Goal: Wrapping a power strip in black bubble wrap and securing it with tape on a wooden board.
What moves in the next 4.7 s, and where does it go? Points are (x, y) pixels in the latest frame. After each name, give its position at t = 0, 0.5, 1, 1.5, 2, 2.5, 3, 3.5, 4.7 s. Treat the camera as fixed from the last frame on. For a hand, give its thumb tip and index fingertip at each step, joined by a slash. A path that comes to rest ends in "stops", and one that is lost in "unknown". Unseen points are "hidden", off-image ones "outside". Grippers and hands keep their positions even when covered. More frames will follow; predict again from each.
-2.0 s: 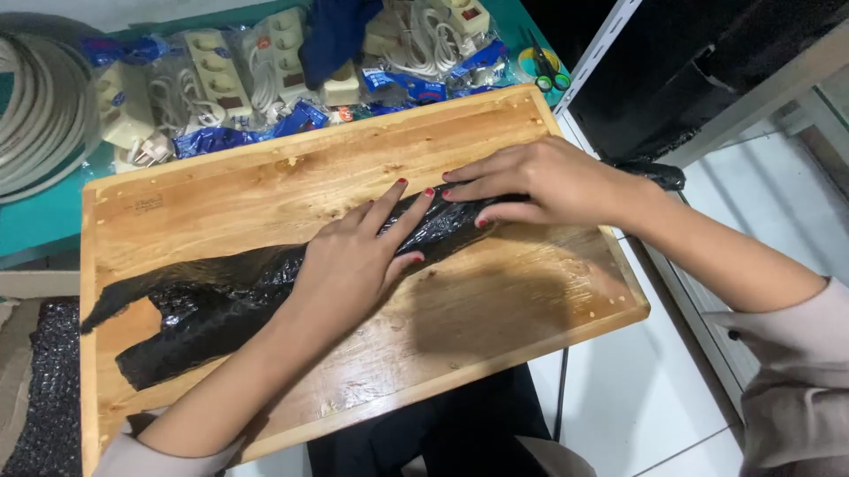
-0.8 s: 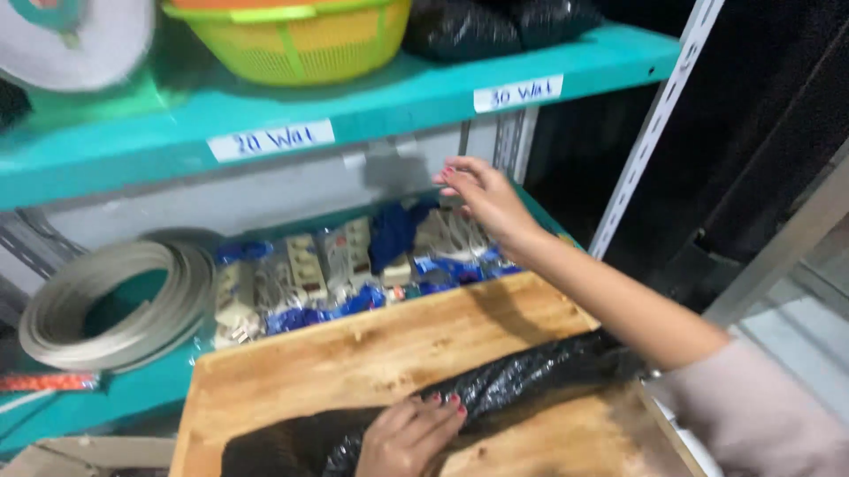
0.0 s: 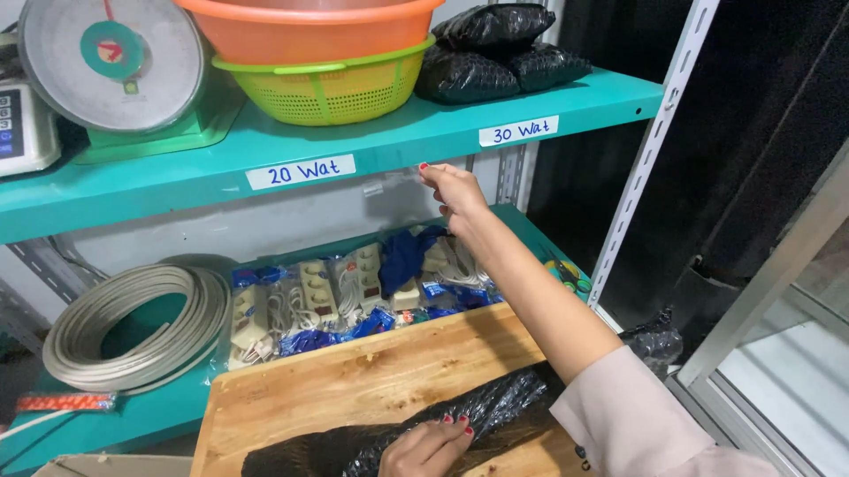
black bubble wrap package: (471, 413) (469, 416) (471, 438) (479, 443) (474, 443) (475, 444) (479, 435) (469, 400) (463, 397)
piece of clear tape: (417, 175) (414, 184) outside (494, 475) outside (490, 476) outside (481, 427) (472, 411)
left hand: (484, 462)/(475, 437) (462, 443)/(462, 431) (470, 466)/(469, 464) outside outside outside outside (464, 423)/(470, 420) (468, 420)/(472, 384)
right hand: (421, 167)/(423, 174) (425, 184)/(431, 193) (524, 468)/outside (500, 462)/outside (500, 470)/outside (497, 463)/outside (504, 475)/outside (486, 422)/(485, 418) (478, 406)/(499, 409)

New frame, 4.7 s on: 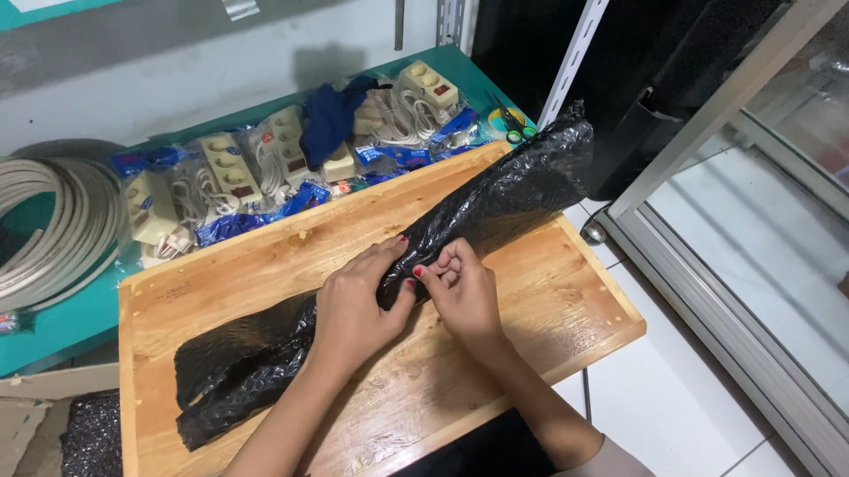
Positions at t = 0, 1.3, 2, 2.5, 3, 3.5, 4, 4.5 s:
black bubble wrap package: (402, 265) (395, 274) (404, 273) (396, 276) (405, 270) (418, 280) (414, 303) (412, 304)
left hand: (407, 287)/(409, 251) (395, 314)/(362, 231) (385, 325)/(383, 252) (323, 338)/(326, 284) (259, 285)/(264, 277) (197, 308)/(164, 282) (365, 246)/(309, 224) (389, 265)/(374, 224)
right hand: (418, 271)/(440, 271) (416, 268)/(441, 273) (450, 273)/(461, 226) (440, 297)/(439, 240) (476, 280)/(455, 281) (464, 253)/(457, 261) (442, 299)/(454, 292) (387, 289)/(368, 237)

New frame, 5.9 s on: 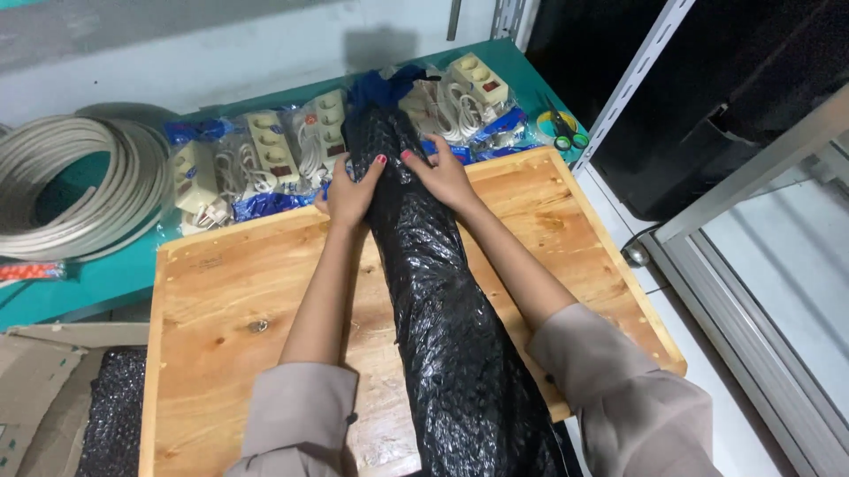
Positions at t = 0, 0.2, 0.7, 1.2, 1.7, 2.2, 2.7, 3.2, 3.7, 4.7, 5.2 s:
black bubble wrap package: (435, 285) (435, 283) (435, 290) (438, 295) (441, 298) (443, 295) (445, 294) (452, 310) (456, 332) (426, 336) (434, 325)
left hand: (388, 155)/(350, 149) (399, 153)/(350, 132) (411, 164)/(410, 149) (435, 172)/(421, 165) (430, 171)/(404, 165) (436, 169)/(398, 165) (365, 142)/(358, 129) (402, 381)/(450, 355) (428, 379)/(456, 364) (400, 360)/(413, 346) (410, 380)/(407, 365)
right hand: (403, 156)/(423, 136) (395, 178)/(423, 129) (447, 151)/(452, 139) (454, 142)/(458, 127) (433, 177)/(444, 161) (450, 176)/(438, 151) (414, 177)/(413, 159) (515, 291)/(493, 270) (539, 397)/(532, 359) (482, 359)/(474, 349) (482, 361)/(498, 372)

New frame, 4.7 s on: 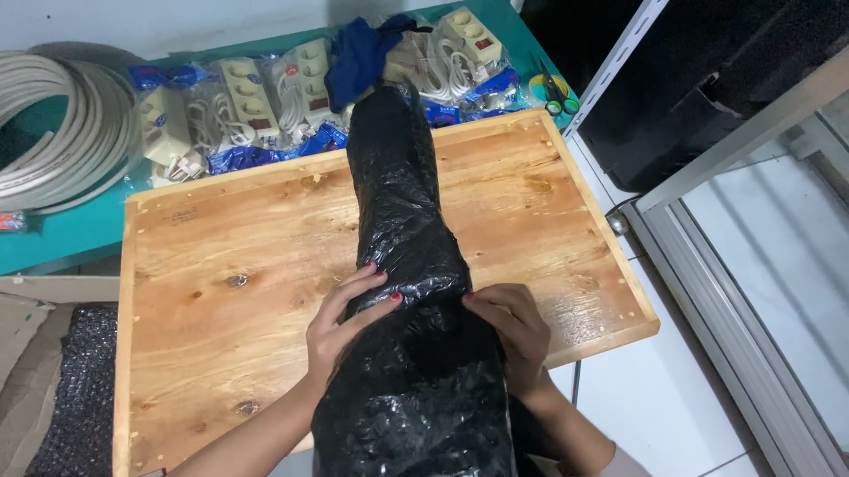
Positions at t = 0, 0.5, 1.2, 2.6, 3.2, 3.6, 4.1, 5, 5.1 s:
black bubble wrap package: (417, 289) (423, 282) (416, 240) (415, 228) (418, 218) (417, 216) (421, 212) (418, 204) (419, 203)
left hand: (390, 312)/(403, 299) (398, 333)/(396, 318) (377, 295)/(376, 325) (408, 245)/(384, 180) (441, 220)/(412, 208) (425, 227)/(406, 224) (425, 218)/(421, 202) (420, 213)/(416, 210) (424, 210)/(419, 207)
right hand: (472, 312)/(464, 302) (468, 319)/(485, 330) (490, 281)/(477, 302) (477, 273)/(465, 295) (477, 262)/(455, 272) (477, 257)/(456, 272) (478, 258)/(459, 271) (376, 304)/(401, 206) (375, 304)/(398, 206)

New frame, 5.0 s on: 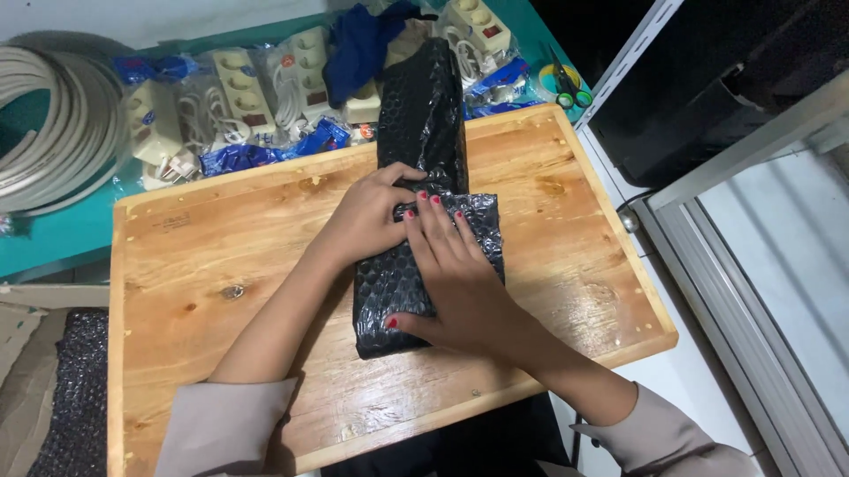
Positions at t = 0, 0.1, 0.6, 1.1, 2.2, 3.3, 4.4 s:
black bubble wrap package: (424, 215) (426, 214) (427, 212) (427, 215) (434, 216) (410, 219) (385, 229)
left hand: (426, 222)/(421, 218) (430, 220)/(424, 216) (439, 220)/(429, 217) (391, 132)/(373, 129) (430, 202)/(427, 181) (405, 267)/(418, 272) outside
right hand: (380, 326)/(407, 219) (379, 325)/(403, 219) (380, 322)/(409, 215) (380, 327)/(407, 220) (422, 250)/(417, 212) outside outside

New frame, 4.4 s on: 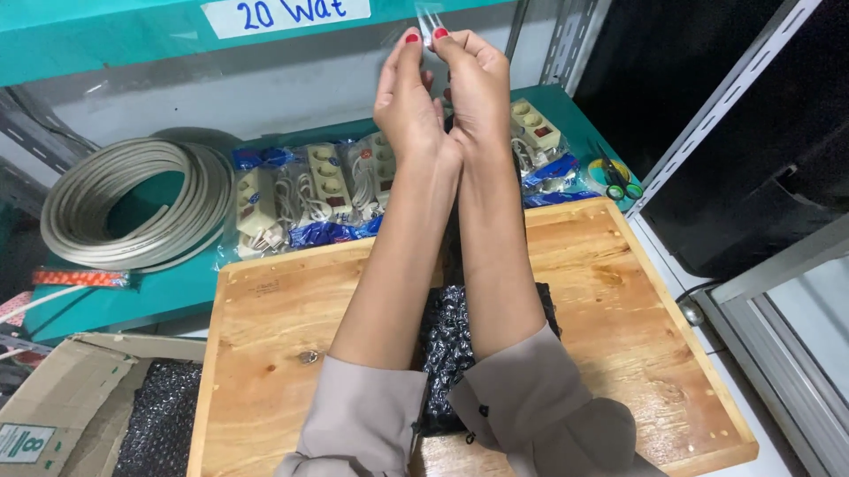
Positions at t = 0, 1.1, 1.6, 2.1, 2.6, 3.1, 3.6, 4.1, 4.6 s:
black bubble wrap package: (454, 307) (471, 364) (491, 298) (492, 296) (493, 294) (494, 293) stops
piece of clear tape: (428, 25) (422, 376) (498, 287) (489, 289) (489, 288) (492, 289) (492, 288) (492, 288) (505, 288)
left hand: (432, 36)/(440, 31) (478, 350)/(479, 278) (493, 318)/(485, 291) (492, 314)/(490, 299) (499, 320)/(492, 295) (502, 323)/(493, 296) (489, 300)/(492, 296) (488, 297)/(493, 297) (491, 293)/(492, 295)
right hand: (435, 38)/(435, 52) (362, 315)/(436, 300) (500, 296)/(522, 271) (493, 301)/(509, 280) (491, 306)/(508, 278) (493, 308)/(513, 277) (493, 306)/(513, 275) (487, 292)/(502, 238) (504, 314)/(505, 280)

